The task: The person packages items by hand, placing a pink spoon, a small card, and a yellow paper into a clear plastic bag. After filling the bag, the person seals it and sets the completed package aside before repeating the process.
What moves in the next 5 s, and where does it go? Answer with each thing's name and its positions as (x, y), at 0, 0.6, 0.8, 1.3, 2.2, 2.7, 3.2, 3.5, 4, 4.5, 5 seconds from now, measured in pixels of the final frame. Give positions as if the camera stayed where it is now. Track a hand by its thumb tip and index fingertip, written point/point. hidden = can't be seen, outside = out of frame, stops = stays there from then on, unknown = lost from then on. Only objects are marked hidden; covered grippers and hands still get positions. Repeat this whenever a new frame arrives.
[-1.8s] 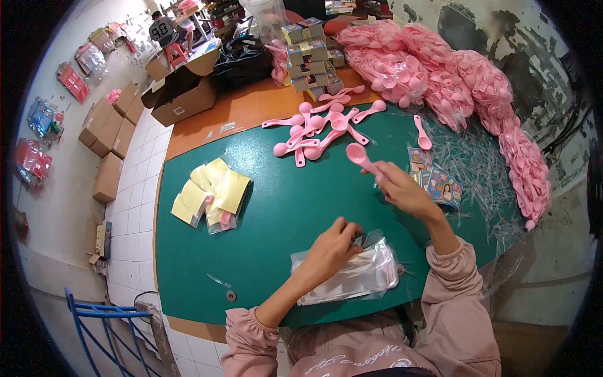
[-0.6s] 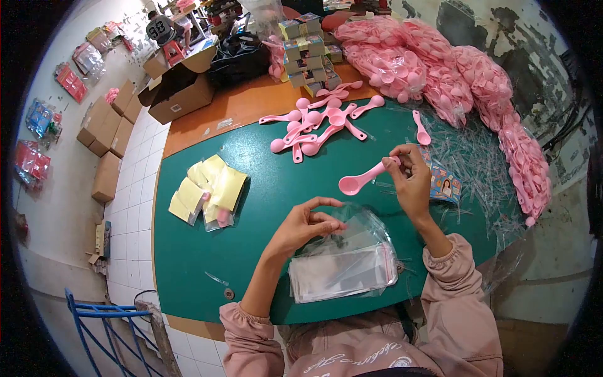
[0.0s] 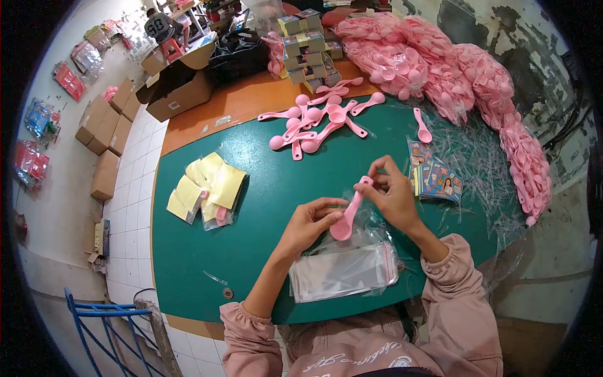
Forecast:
pink plastic spoon: (351, 209) (341, 224) (334, 226) (324, 239) (319, 234) (322, 238) (321, 244) (323, 249) (320, 212) (336, 209) (339, 178)
clear plastic bag: (344, 231) (342, 223) (337, 208) (334, 217) (328, 220) (331, 225) (331, 228) (331, 236) (329, 201) (335, 198) (331, 171)
picture card with yellow back: (443, 183) (443, 183) (443, 183) (452, 176) (376, 171) (366, 206) (350, 220) (342, 232) (330, 195) (326, 193) (336, 153)
left hand: (340, 212)/(343, 202) (342, 193)/(359, 207) (328, 183)/(355, 196) (323, 194)/(349, 204) (331, 191)/(344, 204) (340, 205)/(343, 215) (339, 233)/(351, 202) (346, 232)/(347, 185) (306, 210)/(304, 186) (312, 207)/(311, 182) (312, 208)/(311, 191)
right hand: (360, 183)/(374, 173) (363, 195)/(364, 189) (398, 192)/(397, 172) (460, 180)/(469, 168) (393, 173)/(398, 172) (382, 201)/(388, 194) (371, 219)/(375, 203) (353, 230)/(352, 218) (359, 206)/(367, 204) (356, 195)/(358, 197) (339, 212)/(338, 197)

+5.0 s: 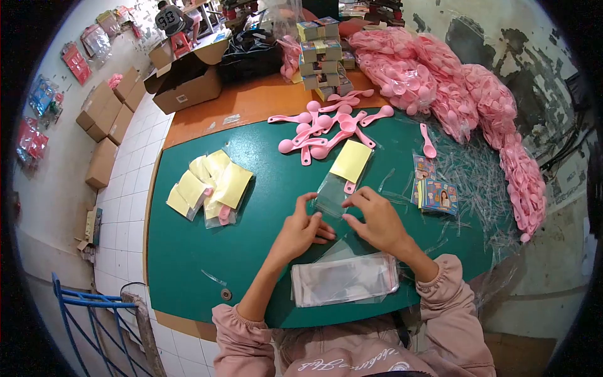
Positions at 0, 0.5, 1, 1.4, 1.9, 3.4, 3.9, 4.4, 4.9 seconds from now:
pink plastic spoon: (350, 186) hidden hidden hidden (350, 211) (359, 216) (210, 206) stops
clear plastic bag: (343, 178) (343, 182) (345, 189) (345, 192) (342, 196) (343, 196) (198, 192) stops
picture card with yellow back: (351, 161) (347, 170) (345, 179) (344, 183) (342, 184) (341, 190) (198, 187) stops
pink plastic spoon: (428, 141) (428, 141) (428, 141) (428, 141) (428, 141) (428, 141) (427, 143) (419, 132) (408, 158)
left hand: (320, 213)/(318, 197) (315, 204)/(316, 196) (330, 216)/(329, 193) (331, 222)/(335, 203) (329, 217)/(340, 212) (335, 221)/(329, 209) (262, 212)/(253, 201) (357, 239)/(355, 229) (353, 234)/(352, 219)
right hand: (347, 219)/(347, 204) (343, 216)/(345, 208) (339, 235)/(342, 223) (339, 241)/(340, 232) (471, 138)/(473, 131) (363, 208)/(365, 201) (421, 126)/(424, 121) (418, 133)/(424, 124) (416, 136)/(418, 131)

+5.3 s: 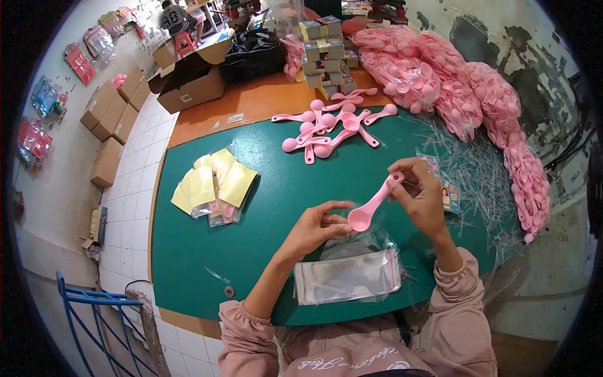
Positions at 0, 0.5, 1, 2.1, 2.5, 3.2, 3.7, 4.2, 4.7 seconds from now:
pink plastic spoon: (374, 203) (364, 211) (322, 250) (329, 256) (333, 260) (343, 214) hidden hidden hidden
clear plastic bag: (344, 231) (344, 226) (328, 240) (335, 238) (341, 246) (347, 209) (330, 193) stops
picture card with yellow back: (449, 197) (449, 197) (449, 197) (416, 186) (376, 229) (350, 202) (329, 182) (328, 185) (327, 188)
left hand: (353, 227)/(353, 207) (344, 220)/(351, 228) (340, 209)/(354, 214) (348, 213)/(363, 219) (357, 226)/(367, 225) (319, 214)/(322, 190) (326, 212)/(312, 190) (322, 224)/(312, 197) (323, 219)/(312, 195)
right hand: (391, 183)/(392, 171) (377, 191)/(386, 180) (364, 244)/(353, 225) (441, 184)/(443, 174) (385, 217)/(387, 207) (373, 207)/(378, 204) (351, 226)/(346, 208) (333, 236)/(335, 226) (332, 235)/(332, 229)

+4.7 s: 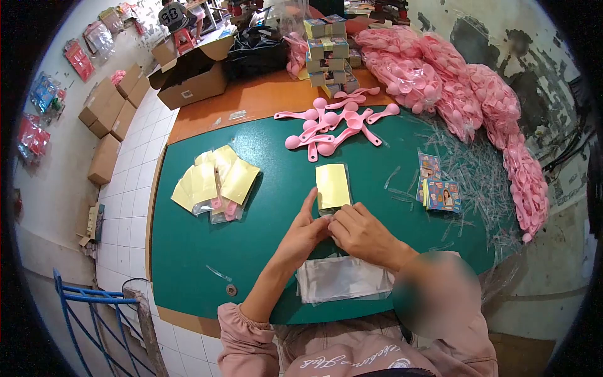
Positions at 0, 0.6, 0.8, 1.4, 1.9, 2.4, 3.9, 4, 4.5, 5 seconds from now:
pink plastic spoon: hidden (345, 203) (343, 206) (350, 200) (348, 212) (348, 213) (238, 158) stops
clear plastic bag: (333, 192) (330, 193) (330, 193) (335, 193) (333, 194) (331, 194) (219, 159) stops
picture card with yellow back: (333, 186) (328, 181) (328, 182) (333, 182) (331, 189) (329, 189) (215, 158) stops
picture card with yellow back: (444, 196) (444, 196) (444, 196) (444, 196) (444, 196) (444, 196) (387, 218) (384, 223) (376, 227) (355, 244)
clear plastic bag: hidden hidden hidden hidden (353, 255) (353, 255) (344, 233) (345, 229) (346, 237) (351, 245)
left hand: (327, 217)/(316, 193) (322, 213)/(338, 204) (322, 215)/(338, 207) (326, 218)/(325, 201) (329, 215)/(321, 213) (321, 212)/(322, 200) (350, 222)/(344, 208) (348, 218)/(344, 206) (352, 224)/(352, 208) (345, 230)/(336, 207)
right hand: (337, 232)/(337, 227) (361, 218)/(357, 194) (356, 217)/(355, 204) (357, 208)/(357, 202) (352, 206)/(353, 204) (353, 207)/(350, 194) (412, 210)/(412, 202) (408, 214)/(407, 207) (395, 214)/(397, 206) (367, 236)/(365, 228)

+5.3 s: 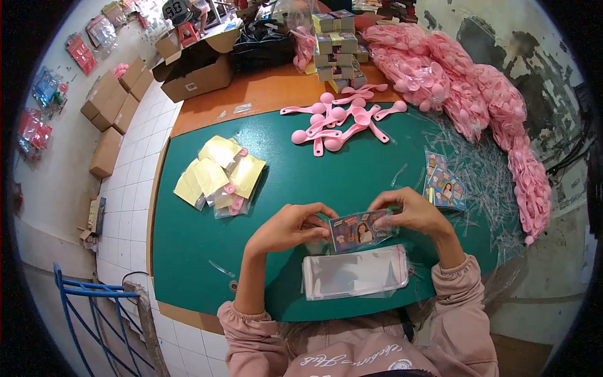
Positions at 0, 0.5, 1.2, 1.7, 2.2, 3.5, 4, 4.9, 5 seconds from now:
picture card with yellow back: (361, 231) (356, 230) (312, 229) (325, 220) (328, 222) (335, 238) (345, 230) (361, 175) (361, 175)
clear plastic bag: (356, 233) (362, 229) (320, 218) (328, 208) (337, 205) (338, 225) (344, 215) (360, 189) (360, 189)
pink plastic spoon: (377, 131) (377, 131) (374, 132) (385, 145) (407, 154) (342, 215) (346, 224) (359, 200) (360, 199)
left hand: (328, 233)/(333, 219) (329, 235)/(337, 212) (333, 210)/(332, 196) (334, 192)/(335, 184) (340, 195)/(339, 183) (341, 183)/(347, 190) (320, 166)/(329, 166) (342, 222)/(340, 202) (341, 221)/(339, 199)
right hand: (376, 224)/(377, 217) (371, 226)/(376, 221) (381, 138)/(384, 133) (387, 166)/(393, 152) (423, 134)/(424, 139) (360, 187)/(364, 187) (353, 197)/(353, 188) (354, 233)/(355, 221) (353, 236)/(355, 225)

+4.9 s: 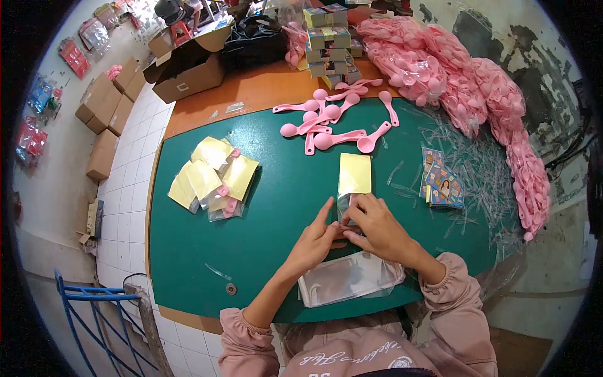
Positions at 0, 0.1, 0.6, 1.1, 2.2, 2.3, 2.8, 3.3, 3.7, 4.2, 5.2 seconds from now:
picture card with yellow back: (355, 174) (355, 175) (353, 181) (356, 184) (349, 184) (349, 183) (322, 179) (255, 171) stops
clear plastic bag: (354, 188) (354, 189) (352, 201) (355, 202) (350, 191) (350, 190) (324, 188) (257, 179) stops
pink plastic spoon: (353, 201) (354, 199) (350, 205) (355, 210) (354, 213) (354, 212) (327, 207) (259, 199) stops
pink plastic spoon: (374, 137) (374, 137) (374, 137) (374, 137) (374, 137) (374, 137) (374, 137) (373, 138) (375, 172) (389, 193) (359, 223)
clear plastic bag: hidden hidden hidden hidden hidden hidden (354, 270) (363, 270) (353, 251) (348, 226) (352, 229)
left hand: (337, 223)/(335, 202) (336, 222)/(333, 199) (335, 219)/(345, 207) (346, 231)/(357, 218) (345, 221)/(338, 219) (344, 217)/(337, 214) (316, 215)/(309, 186) (378, 253)/(375, 236) (360, 228)/(360, 222) (350, 213)/(347, 211) (356, 203)/(360, 195)
right hand: (349, 235)/(349, 222) (348, 237)/(350, 226) (445, 201)/(448, 191) (367, 220)/(364, 209) (369, 213)/(371, 210) (370, 209)/(374, 205) (391, 201)/(388, 187) (385, 143)/(378, 135) (392, 170)/(385, 162) (407, 170)/(406, 169) (369, 197)/(373, 188)

